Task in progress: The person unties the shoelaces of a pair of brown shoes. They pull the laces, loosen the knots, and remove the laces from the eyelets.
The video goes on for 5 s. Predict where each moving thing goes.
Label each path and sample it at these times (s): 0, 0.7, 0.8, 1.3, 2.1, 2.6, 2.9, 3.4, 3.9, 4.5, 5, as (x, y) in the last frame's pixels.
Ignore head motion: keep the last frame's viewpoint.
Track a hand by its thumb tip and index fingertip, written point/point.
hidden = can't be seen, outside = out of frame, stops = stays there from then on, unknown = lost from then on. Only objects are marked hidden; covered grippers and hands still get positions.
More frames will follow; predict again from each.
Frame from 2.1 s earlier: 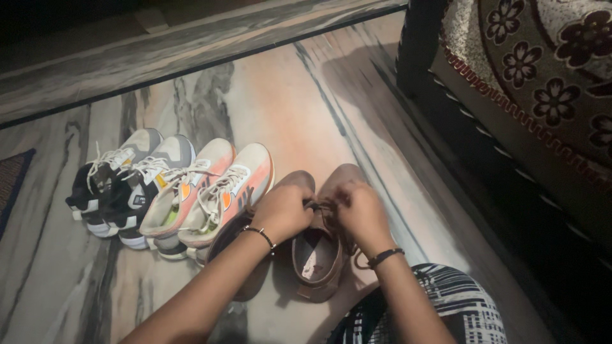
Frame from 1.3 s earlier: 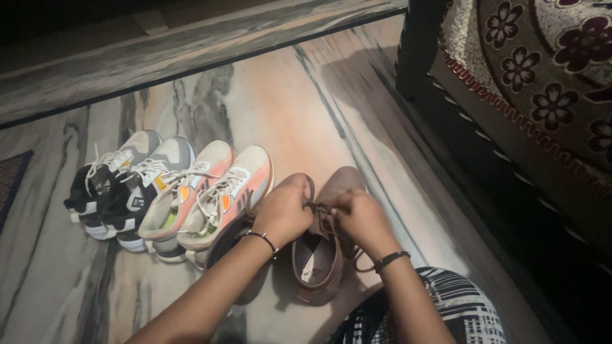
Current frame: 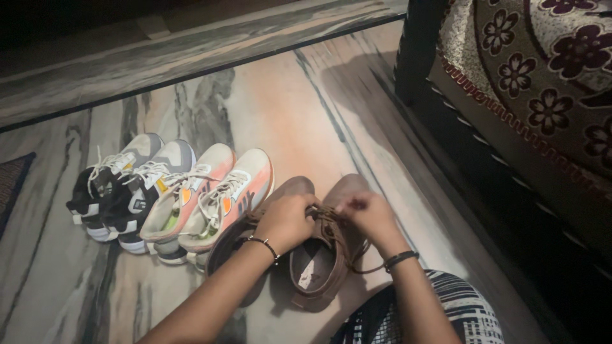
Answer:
brown shoelace: (327, 213) (328, 211) (327, 209) (333, 195) (335, 182) (339, 158) (341, 157) (329, 218) (326, 217) (325, 206) (325, 201)
left hand: (312, 219)/(318, 206) (322, 209)/(320, 208) (323, 212)/(319, 206) (311, 197)/(306, 195) (298, 176)/(292, 197) (301, 173)/(292, 194) (303, 176)/(294, 196) (318, 202)/(316, 199) (311, 204)/(312, 203) (317, 203)/(316, 200) (321, 208)/(318, 199)
right hand: (341, 208)/(345, 208) (338, 198)/(335, 190) (335, 203)/(333, 188) (357, 191)/(357, 186) (355, 176)/(354, 171) (363, 181)/(391, 131) (389, 172)/(415, 134) (355, 186)/(359, 193) (332, 213)/(334, 209) (333, 204)/(332, 196) (343, 193)/(338, 180)

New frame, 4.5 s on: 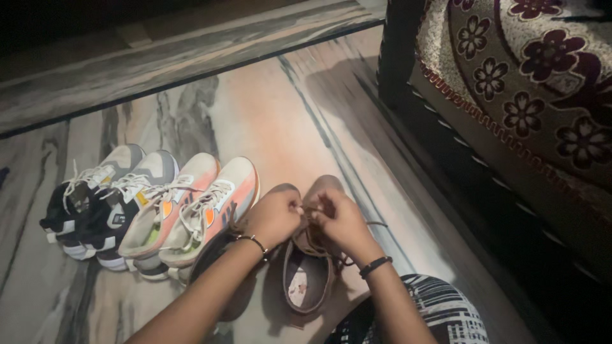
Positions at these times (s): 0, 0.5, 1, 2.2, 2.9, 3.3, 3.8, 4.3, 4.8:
brown shoelace: (308, 212) (307, 208) (309, 204) (312, 201) (316, 208) (310, 214) (301, 215) (324, 230) (306, 219)
left hand: (300, 210)/(298, 207) (303, 214)/(300, 206) (284, 180)/(283, 198) (301, 207)/(299, 188) (290, 205)/(295, 206) (289, 211)/(293, 212) (290, 208)/(297, 205) (299, 211)/(297, 209) (297, 210)/(290, 206)
right hand: (315, 211)/(314, 202) (324, 199)/(318, 186) (337, 201)/(337, 196) (330, 182)/(324, 170) (350, 199)/(342, 183) (336, 204)/(327, 195) (311, 207)/(311, 204) (375, 182)/(362, 198) (327, 194)/(327, 207)

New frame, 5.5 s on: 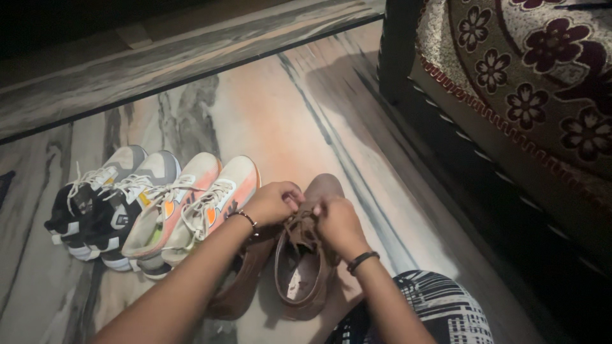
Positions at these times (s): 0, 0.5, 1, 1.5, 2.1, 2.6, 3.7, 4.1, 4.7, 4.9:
brown shoelace: (303, 220) (313, 199) (316, 172) (329, 153) (291, 143) (300, 134) (320, 112) (332, 120) (318, 128) (347, 163)
left hand: (290, 204)/(300, 201) (312, 192)/(305, 195) (307, 155)/(306, 163) (332, 142)/(306, 143) (293, 114)/(286, 121) (317, 108)/(291, 119) (303, 106)/(309, 112) (325, 94)/(311, 93) (298, 144)/(303, 144) (331, 159)/(340, 153)
right hand: (317, 210)/(321, 209) (328, 190)/(331, 179) (323, 184)/(312, 186) (329, 185)/(320, 190) (323, 191)/(322, 194) (323, 195)/(323, 198) (349, 115)/(337, 111) (351, 118)/(333, 120) (361, 143)/(333, 156) (320, 201)/(314, 191)

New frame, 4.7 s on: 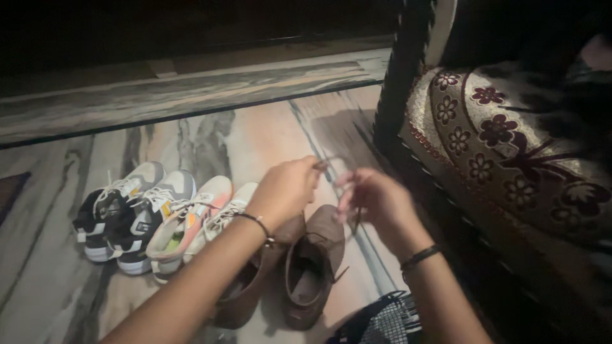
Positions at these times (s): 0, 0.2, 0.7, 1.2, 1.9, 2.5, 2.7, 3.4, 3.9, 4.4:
brown shoelace: (330, 164) (347, 194) (318, 244) (313, 240) (318, 244) (336, 197) (338, 180) (343, 138) (335, 125) (339, 136)
left hand: (314, 175)/(316, 175) (339, 189)/(345, 185) (302, 243)/(305, 236) (305, 241)/(306, 234) (298, 264)/(311, 243) (297, 265)/(313, 238) (299, 260)/(312, 231) (321, 216)/(312, 192) (330, 146)/(333, 159) (325, 179)/(330, 182)
right hand: (362, 179)/(339, 187) (321, 222)/(316, 214) (341, 217)/(333, 226) (331, 239)/(323, 232) (320, 225)/(317, 224) (348, 195)/(344, 180) (351, 178)/(344, 164) (365, 130)/(350, 116) (365, 124)/(340, 108) (356, 128)/(344, 115)

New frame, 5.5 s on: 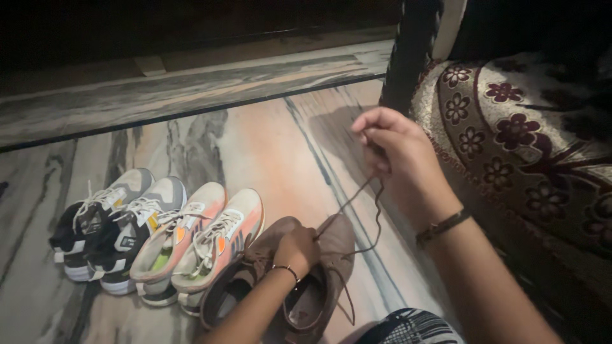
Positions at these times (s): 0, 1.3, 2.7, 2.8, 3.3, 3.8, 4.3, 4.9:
brown shoelace: (368, 186) (357, 231) (340, 223) (343, 232) (342, 249) (362, 248) (355, 214) (364, 163)
brown leather shoe: (320, 277) (335, 286) (325, 280) (325, 282) (329, 285) (338, 276) (348, 283) (333, 299)
left hand: (313, 241)/(314, 240) (352, 197)/(360, 195) (335, 254)/(331, 234) (338, 270)/(337, 247) (333, 257)/(329, 243) (343, 283)/(334, 254) (363, 244)/(349, 230) (358, 164)/(356, 163)
right hand: (369, 138)/(359, 131) (342, 174)/(328, 169) (347, 209)/(343, 219) (348, 215)/(344, 225) (353, 254)/(349, 252) (386, 243)/(390, 241) (365, 185)/(363, 188) (381, 171)/(380, 161)

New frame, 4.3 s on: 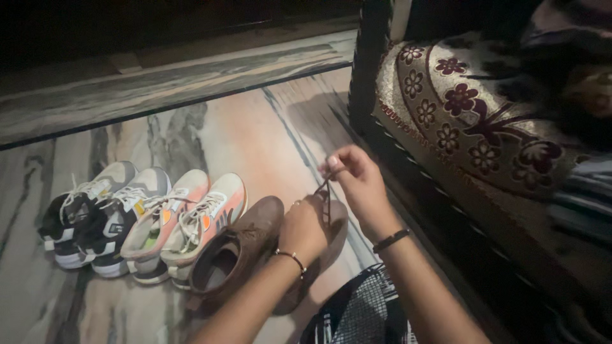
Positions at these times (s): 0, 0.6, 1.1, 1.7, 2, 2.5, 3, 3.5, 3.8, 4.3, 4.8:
brown shoelace: (326, 189) (328, 138) (303, 119) (251, 101) (241, 119) (203, 134) (219, 138) (234, 153) (180, 156) (108, 179) (175, 139)
brown leather shoe: (320, 250) (309, 263) stops
left hand: (336, 217)/(323, 206) (323, 140)/(322, 140) (291, 94)/(309, 86) (242, 128)/(257, 103) (223, 112)/(247, 128) (214, 86)/(211, 98) (202, 150)/(209, 116) (225, 163)/(225, 130) (167, 161)/(167, 157) (87, 189)/(96, 173) (155, 160)/(152, 129)
right hand: (333, 161)/(331, 163) (341, 143)/(341, 134) (295, 167)/(300, 152) (271, 101)/(250, 88) (259, 83)/(242, 70) (191, 157)/(187, 114) (215, 139)/(204, 137) (228, 125)/(213, 140) (173, 145)/(165, 151) (103, 186)/(100, 189) (167, 156)/(166, 144)

